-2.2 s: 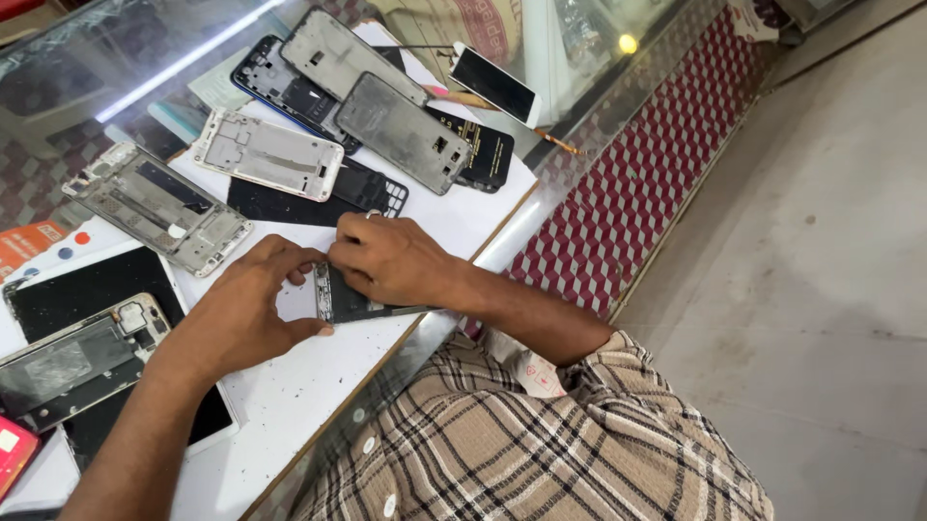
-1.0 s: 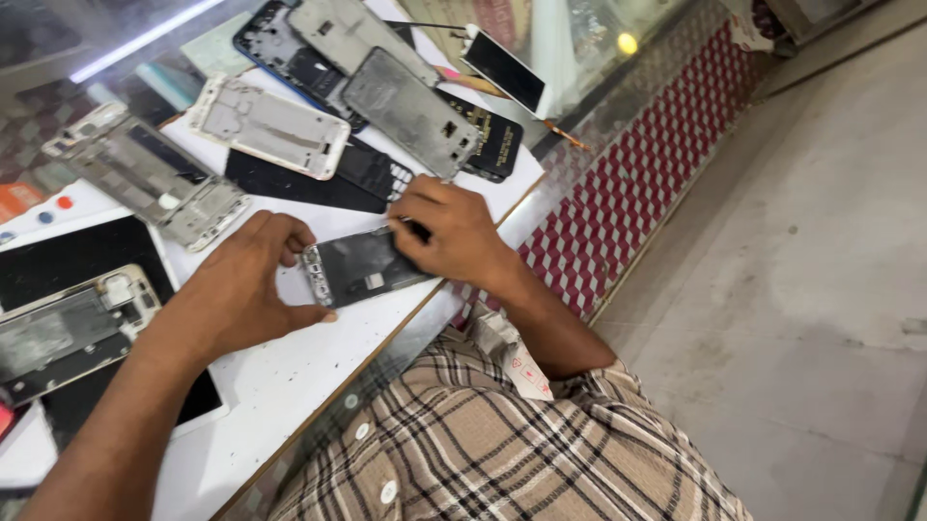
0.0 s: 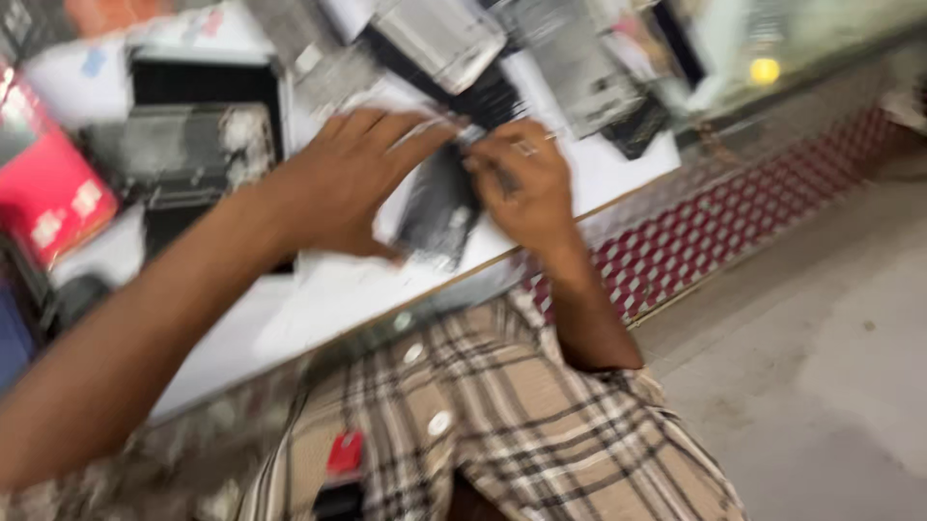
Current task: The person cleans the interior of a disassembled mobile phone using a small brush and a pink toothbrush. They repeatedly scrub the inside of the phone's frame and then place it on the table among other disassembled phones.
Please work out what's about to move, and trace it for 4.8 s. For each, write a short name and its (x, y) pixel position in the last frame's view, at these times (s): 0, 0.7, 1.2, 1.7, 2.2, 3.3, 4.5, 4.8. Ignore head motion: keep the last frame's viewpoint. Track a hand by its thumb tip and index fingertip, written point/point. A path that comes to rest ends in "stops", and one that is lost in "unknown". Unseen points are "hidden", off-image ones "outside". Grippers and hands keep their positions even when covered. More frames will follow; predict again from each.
phone frame with black and silver sides: (439, 203) (440, 178) (442, 187) (445, 182) (436, 204) hidden (430, 198) (430, 198)
small metal scraper blade: hidden (410, 209) (417, 179) (407, 210) (409, 194) (538, 171) hidden hidden
left hand: (398, 266)/(456, 124) (408, 262)/(470, 103) (410, 259)/(463, 104) (408, 255)/(460, 97) (398, 259)/(468, 109) (390, 247)/(334, 163) (328, 355)/(320, 345) (377, 386)/(409, 338)
right hand: (473, 160)/(468, 148) (441, 209)/(436, 197) (444, 185)/(444, 174) (439, 211)/(441, 201) (442, 190)/(441, 176) (555, 172)/(554, 153) (531, 289)/(520, 295) (501, 365)/(453, 349)

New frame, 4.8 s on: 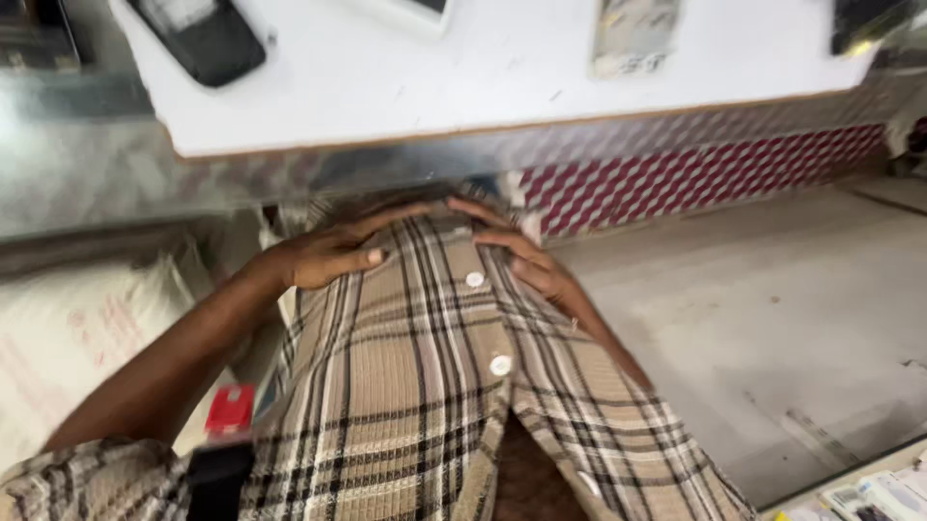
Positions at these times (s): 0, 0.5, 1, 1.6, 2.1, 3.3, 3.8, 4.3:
phone frame with black and silver sides: (637, 23) (637, 23) (637, 23) outside outside (418, 1) outside outside
pink toothbrush: hidden hidden outside outside outside (544, 60) (543, 74) (611, 12)
left hand: (379, 260)/(420, 211) (417, 295)/(476, 251) (515, 131)/outside (470, 57)/outside (427, 48)/outside (477, 118)/outside (471, 118)/outside (453, 103)/outside
right hand: (523, 269)/(472, 238) (524, 233)/(507, 205) outside outside outside (592, 107)/(576, 69) (574, 117)/(563, 100) (622, 93)/(631, 59)

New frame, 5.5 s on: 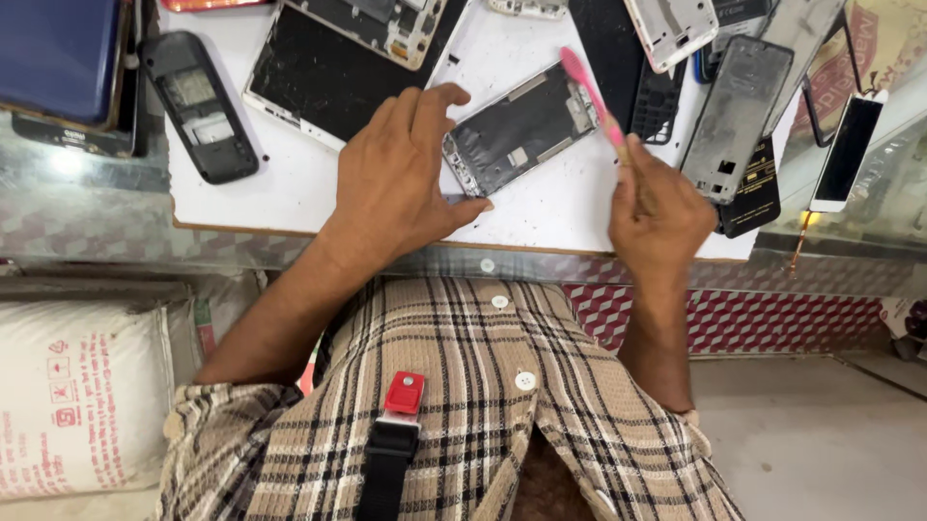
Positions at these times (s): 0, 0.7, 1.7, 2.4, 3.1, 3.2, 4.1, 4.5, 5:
phone frame with black and silver sides: (521, 127) (524, 133) (520, 135) (517, 136) (497, 138) stops
pink toothbrush: (607, 122) (629, 147) (770, 152) (702, 94) stops
small metal scraper blade: (648, 159) (648, 159) (648, 159) (648, 159) (641, 201) (636, 203) (617, 203) (593, 204) (564, 206)
left hand: (482, 206)/(462, 99) (482, 205)/(467, 103) (473, 206)/(465, 113) (470, 208)/(478, 105) (400, 141)/(380, 163) (384, 147)/(375, 174) (370, 138)/(392, 147) (333, 139)/(363, 157) (305, 181)/(350, 206)
right hand: (607, 193)/(607, 181) (652, 193)/(664, 170) (754, 221)/(777, 190) (667, 179)/(665, 156) (642, 221)/(644, 205) (644, 218)/(645, 204) (644, 204)/(643, 187) (635, 203)/(639, 198) (592, 174)/(596, 164)

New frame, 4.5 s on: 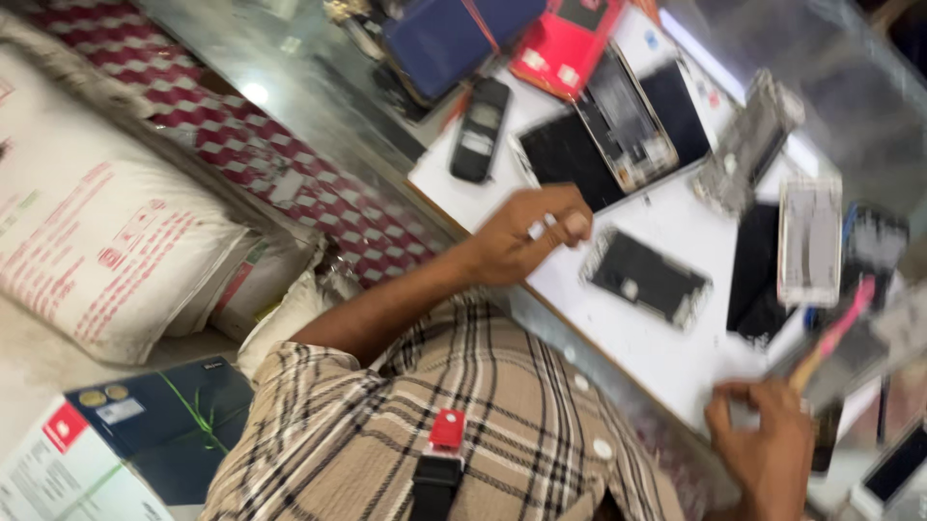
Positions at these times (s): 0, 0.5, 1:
small metal scraper blade: (712, 373) (691, 358) (698, 340)
left hand: (580, 221)/(578, 241) (553, 235)/(551, 267) (562, 240)/(571, 260)
right hand: (723, 396)/(729, 394) (703, 351)/(712, 346) (709, 337)/(719, 334)

